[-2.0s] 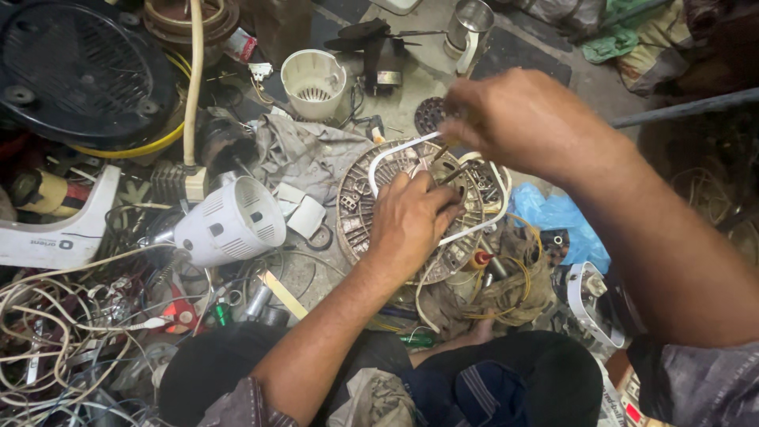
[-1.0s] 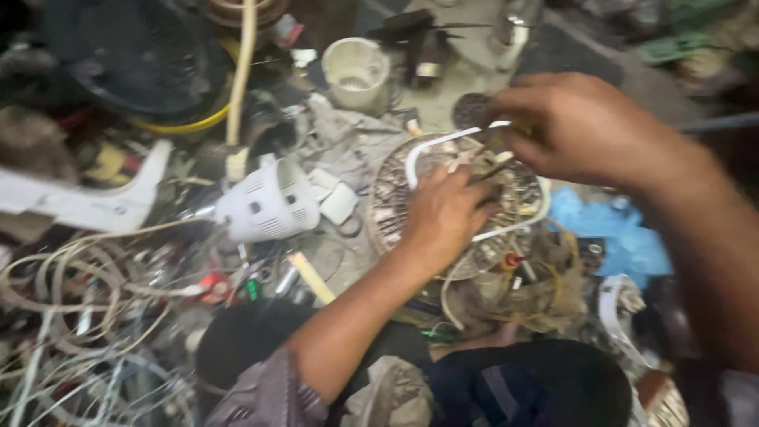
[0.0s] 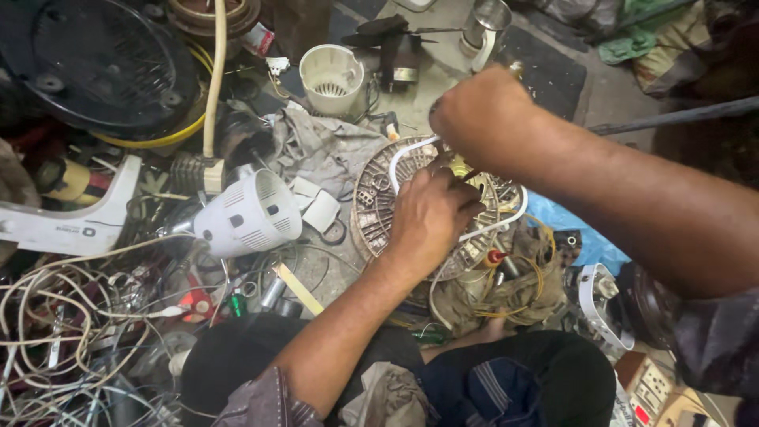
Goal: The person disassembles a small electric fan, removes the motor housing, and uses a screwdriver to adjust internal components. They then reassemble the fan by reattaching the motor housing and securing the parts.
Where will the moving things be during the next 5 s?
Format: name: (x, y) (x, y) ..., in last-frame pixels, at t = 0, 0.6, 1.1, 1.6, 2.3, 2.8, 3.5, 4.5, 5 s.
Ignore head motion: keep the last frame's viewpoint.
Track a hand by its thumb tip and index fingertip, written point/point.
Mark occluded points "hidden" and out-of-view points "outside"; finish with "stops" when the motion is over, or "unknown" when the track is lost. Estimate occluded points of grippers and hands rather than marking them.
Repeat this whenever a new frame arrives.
left hand: (478, 208)/(475, 196) (478, 208)/(470, 195) (476, 208)/(468, 196) (474, 215)/(479, 199) (477, 209)/(467, 200) (479, 212)/(462, 208) (471, 218)/(475, 204) stops
right hand: (479, 138)/(476, 131) (462, 163)/(460, 143) (470, 171)/(446, 151) (460, 167)/(454, 151) (463, 171)/(452, 152) (475, 173)/(448, 155) (477, 175)/(456, 150) (472, 174)/(452, 153) (464, 175)/(447, 155)

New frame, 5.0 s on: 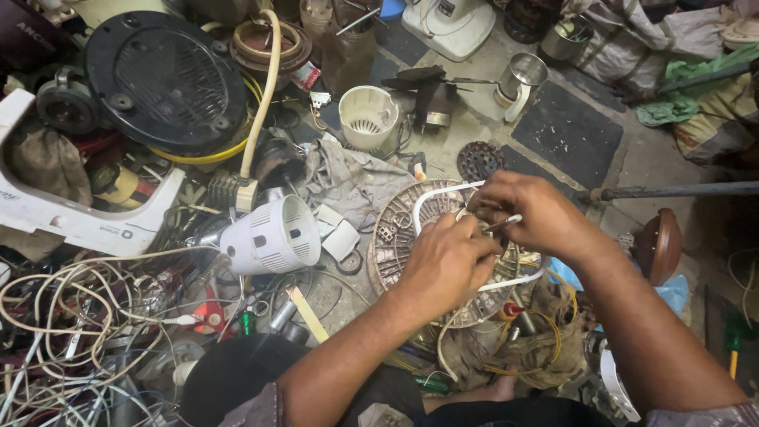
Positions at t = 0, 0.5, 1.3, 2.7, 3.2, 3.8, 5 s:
right hand: (490, 222)/(475, 202) (495, 224)/(478, 200) (492, 218)/(484, 200) (494, 223)/(479, 207) (490, 224)/(480, 202) (496, 228)/(492, 210) (500, 237)/(489, 210)

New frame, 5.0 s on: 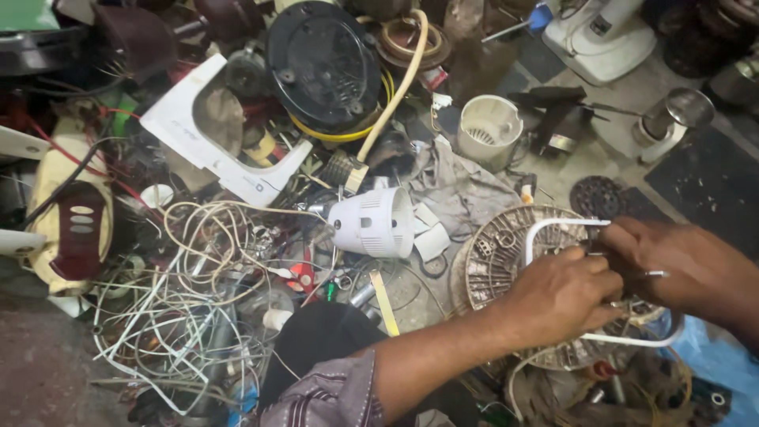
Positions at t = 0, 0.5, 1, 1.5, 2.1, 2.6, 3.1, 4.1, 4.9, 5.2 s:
white square plastic frame: (602, 281) (602, 281) (602, 281) (602, 281) (602, 281) (602, 281) (606, 272) (609, 261) stops
left hand: (617, 318)/(606, 298) (620, 319)/(615, 292) (615, 314)/(609, 295) (610, 311)/(608, 291) (616, 308)/(612, 287) (616, 311)/(608, 289) (623, 303)/(612, 285) (501, 278)/(507, 263) (498, 296)/(495, 286) (472, 262)/(471, 241)
right hand: (618, 281)/(612, 249) (620, 276)/(617, 249) (607, 259)/(620, 245) (613, 261)/(612, 244) (612, 260)/(604, 244) (623, 243)/(626, 229) (651, 311)/(658, 300) (706, 333)/(698, 332) outside outside

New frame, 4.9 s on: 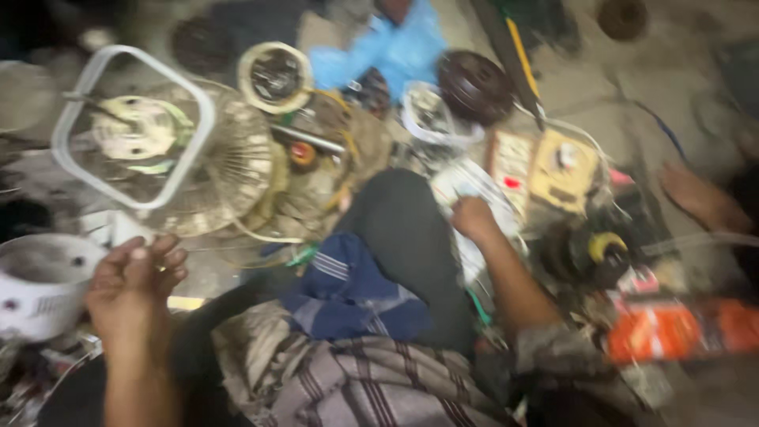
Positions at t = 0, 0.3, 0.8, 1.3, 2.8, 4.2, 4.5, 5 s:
yellow-handled screwdriver: hidden hidden (239, 278) (286, 277) hidden hidden hidden hidden
white square plastic frame: (134, 128) (134, 128) (134, 128) (134, 128) (268, 330) (256, 282) stops
left hand: (138, 251)/(136, 244) (104, 250)/(90, 232) (149, 262)/(155, 245) (213, 261)/(197, 239) (189, 354)/(151, 324) (60, 173)/(98, 167) (78, 161)/(123, 169) (144, 142)/(158, 147)
right hand: (455, 216)/(458, 217) (452, 182)/(446, 174) (200, 268)/(195, 260) (233, 243)/(240, 246) (217, 198)/(215, 193) (54, 182)/(25, 173) (13, 150)/(0, 148) (112, 141)/(103, 123)

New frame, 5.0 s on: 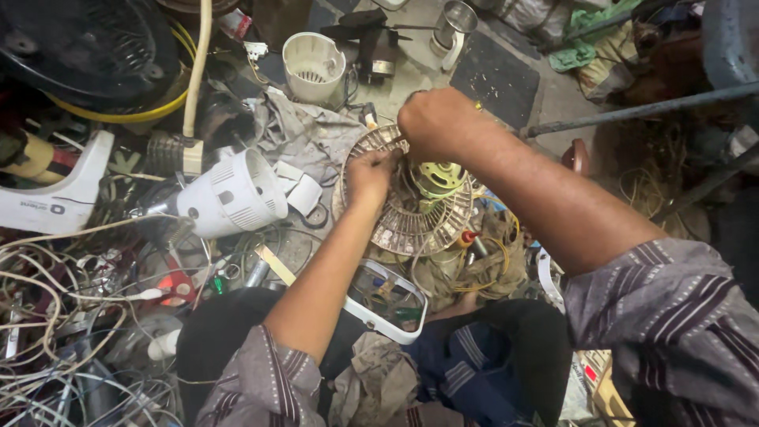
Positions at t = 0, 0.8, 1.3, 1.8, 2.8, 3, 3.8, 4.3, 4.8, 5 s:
right hand: (424, 149)/(428, 136) (420, 154)/(423, 140) (425, 148)/(418, 135) (451, 116)/(450, 96) (431, 120)/(433, 71) (434, 120)/(440, 67) (432, 123)/(433, 68) (432, 124)/(431, 75) (439, 123)/(437, 65) (432, 121)/(425, 79)

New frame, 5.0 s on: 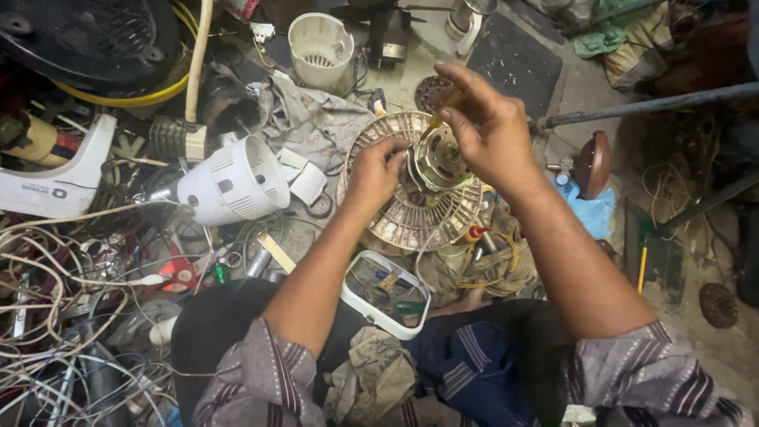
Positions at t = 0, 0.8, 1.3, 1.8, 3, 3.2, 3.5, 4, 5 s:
yellow-handled screwdriver: (439, 116) (462, 111) outside (541, 355) (526, 349) (524, 347) (533, 351) (521, 358) (530, 371)
left hand: (404, 155)/(407, 143) (402, 153)/(409, 143) (369, 134)/(367, 115) (341, 184)/(333, 183) (401, 204)/(397, 186) (393, 204)/(390, 188) (384, 198)/(378, 181) (393, 201)/(388, 185) (386, 206)/(383, 192)
right hand: (443, 111)/(438, 63) (446, 110)/(464, 93) outside (539, 358)/(543, 348) (522, 345)/(524, 342) (521, 342)/(523, 343) (530, 345)/(533, 345) (510, 354)/(522, 348) (526, 368)/(537, 355)

